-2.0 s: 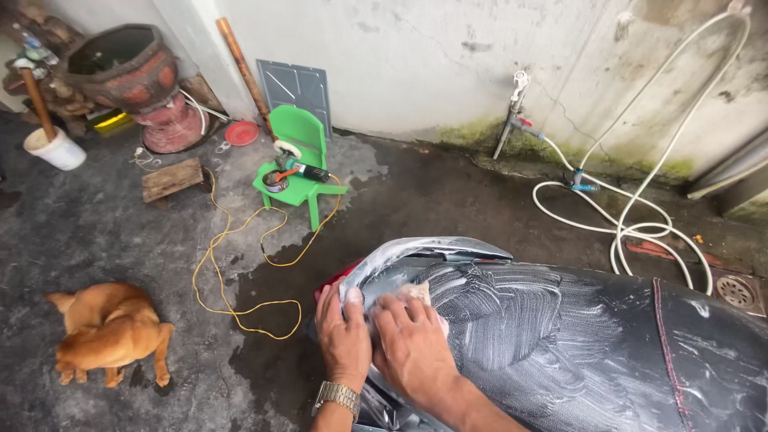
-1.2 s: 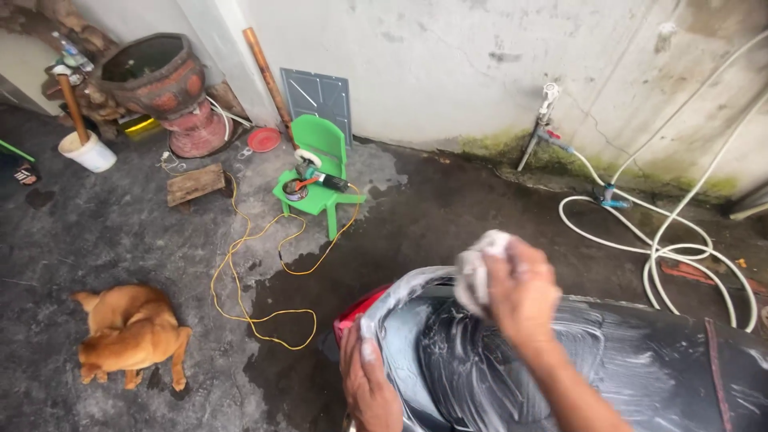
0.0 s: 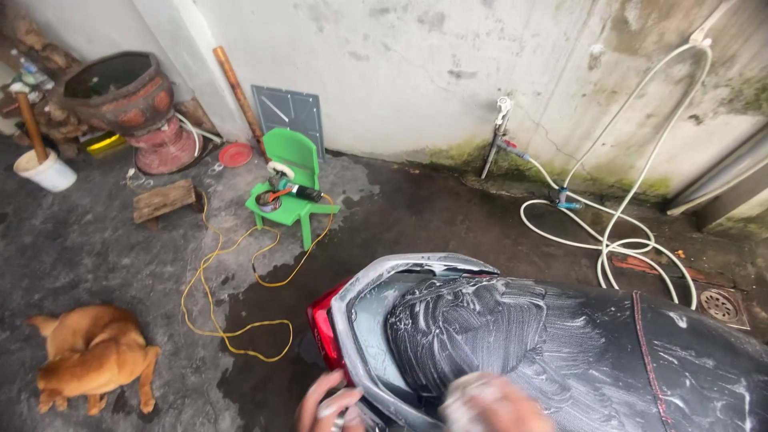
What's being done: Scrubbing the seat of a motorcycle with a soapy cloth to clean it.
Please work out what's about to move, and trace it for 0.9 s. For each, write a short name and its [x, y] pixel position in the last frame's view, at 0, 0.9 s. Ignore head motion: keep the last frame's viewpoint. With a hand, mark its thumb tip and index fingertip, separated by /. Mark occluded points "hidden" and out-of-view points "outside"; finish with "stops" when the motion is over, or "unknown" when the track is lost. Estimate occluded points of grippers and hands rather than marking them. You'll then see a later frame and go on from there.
soapy beige cloth: [474, 402] [588, 344]
left hand: [350, 405]/[355, 388] [421, 407]/[403, 305]
right hand: [468, 401]/[458, 393] [556, 346]/[587, 333]

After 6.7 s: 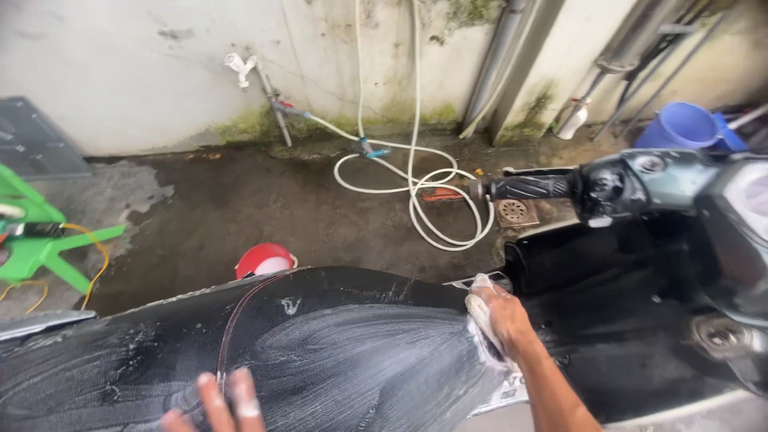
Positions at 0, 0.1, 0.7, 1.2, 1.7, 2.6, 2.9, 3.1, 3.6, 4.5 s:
soapy beige cloth: [484, 312] [471, 306] [472, 299] [483, 303] [445, 311] [317, 340] [343, 339] [251, 391] [112, 399] [178, 309]
left hand: [249, 395]/[244, 370] [249, 384]/[247, 362] [257, 380]/[258, 355] [304, 392]/[268, 350] outside/[268, 352] outside/[259, 360] outside outside [129, 382]/[47, 374] [204, 286]/[213, 292]
right hand: [473, 289]/[485, 287] [455, 283]/[469, 279] [448, 287]/[440, 284] [473, 288]/[467, 296] [437, 304]/[441, 302] [304, 362]/[300, 320] [311, 356]/[331, 313] outside/[239, 399] [409, 306]/[428, 285] [396, 329]/[418, 299]

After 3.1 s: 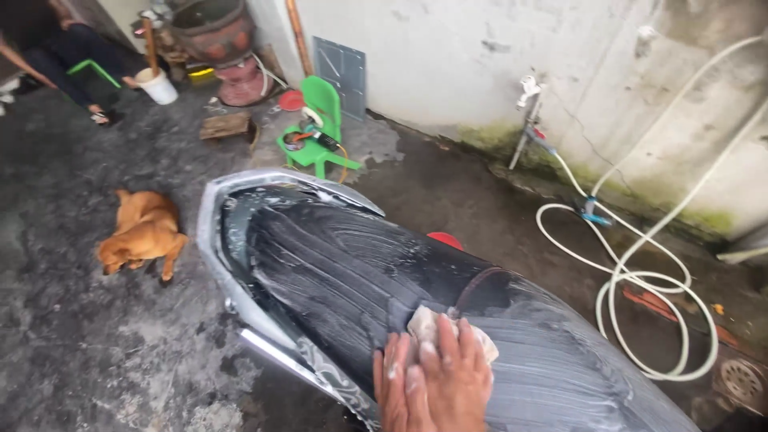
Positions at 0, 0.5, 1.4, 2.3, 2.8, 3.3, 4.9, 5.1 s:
soapy beige cloth: [450, 336] [394, 274] [436, 244] [349, 223] [405, 245] [319, 244] [337, 299] [288, 250]
left hand: [410, 370]/[399, 342] [405, 270]/[377, 234] [466, 241]/[458, 248] [372, 239]/[362, 213] [420, 250]/[417, 245] [335, 256]/[318, 227] [348, 305]/[316, 286] [307, 253]/[278, 235]
right hand: [423, 360]/[437, 335] [605, 377]/[638, 373] [597, 385]/[635, 378] [606, 383]/[636, 375] [609, 386]/[637, 378] [608, 385]/[631, 376] unknown

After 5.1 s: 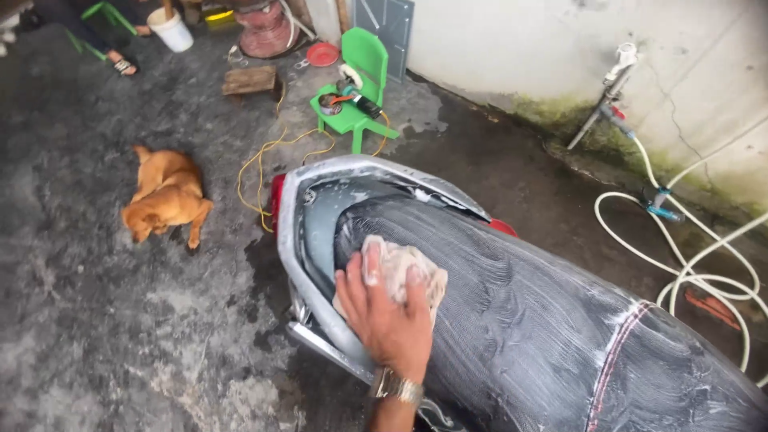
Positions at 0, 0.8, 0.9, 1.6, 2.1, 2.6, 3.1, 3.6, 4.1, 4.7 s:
soapy beige cloth: [398, 278] [336, 311] [304, 248] [298, 256] [359, 178] [438, 196] [290, 213] [292, 249] [303, 192] [355, 178]
left hand: [424, 286]/[382, 256] [353, 310]/[310, 291] [311, 251]/[263, 233] [305, 247]/[265, 241] [367, 178]/[374, 152] [452, 193]/[456, 189] [307, 223]/[264, 179] [298, 242]/[261, 217] [282, 202]/[303, 175] [353, 175]/[373, 179]

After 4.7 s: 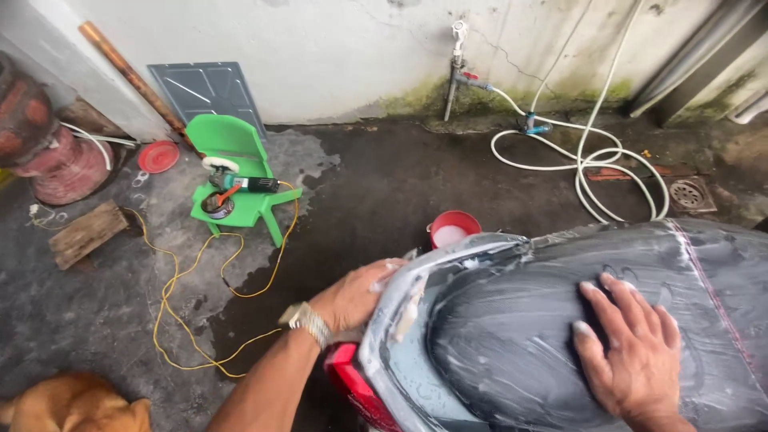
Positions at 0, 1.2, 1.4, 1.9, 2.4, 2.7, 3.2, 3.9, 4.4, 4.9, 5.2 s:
soapy beige cloth: [402, 288] [338, 331] [375, 409] outside [490, 309] [542, 363] [544, 323] [458, 338] [498, 372] [548, 391] [714, 409]
left hand: [405, 288]/[416, 275] [338, 313]/[304, 291] [382, 400]/[335, 399] outside/[372, 419] [504, 305]/[471, 257] [580, 371]/[558, 312] [551, 343]/[548, 281] [396, 353]/[359, 325] [391, 362]/[352, 330] [391, 365]/[356, 331] [390, 365]/[348, 331]
right hand: [580, 330]/[589, 286] [577, 314]/[585, 273] [580, 315]/[588, 276] [582, 318]/[586, 277] [579, 319]/[584, 280] [581, 321]/[588, 283] [592, 320]/[590, 285] [441, 398]/[422, 338] [489, 420]/[469, 367] outside/[524, 405] outside/[690, 418]

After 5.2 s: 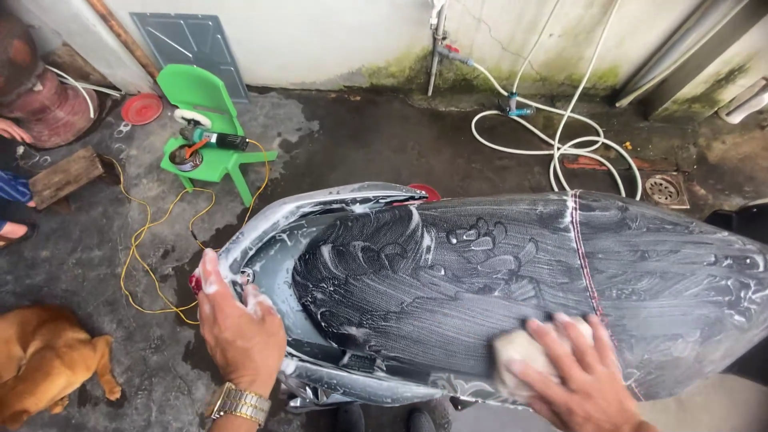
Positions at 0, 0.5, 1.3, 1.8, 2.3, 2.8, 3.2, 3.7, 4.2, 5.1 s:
soapy beige cloth: [538, 358] [496, 347] [414, 221] [280, 214] [308, 295] [304, 263] [300, 260] [306, 272] [316, 271] [289, 290]
left hand: [250, 292]/[205, 254] [247, 293]/[204, 257] [248, 289]/[202, 258] [222, 290]/[202, 267] [237, 276]/[219, 264] [244, 276]/[215, 267] [245, 277]/[212, 269] [237, 275]/[208, 270] stops
right hand: [521, 402]/[511, 362] [486, 390]/[480, 343] [400, 194]/[412, 186] [249, 228]/[265, 193] [302, 337]/[286, 296] [282, 274]/[289, 244] [281, 277]/[289, 246] [288, 281]/[301, 249] [300, 254]/[318, 241] [291, 309]/[276, 281]

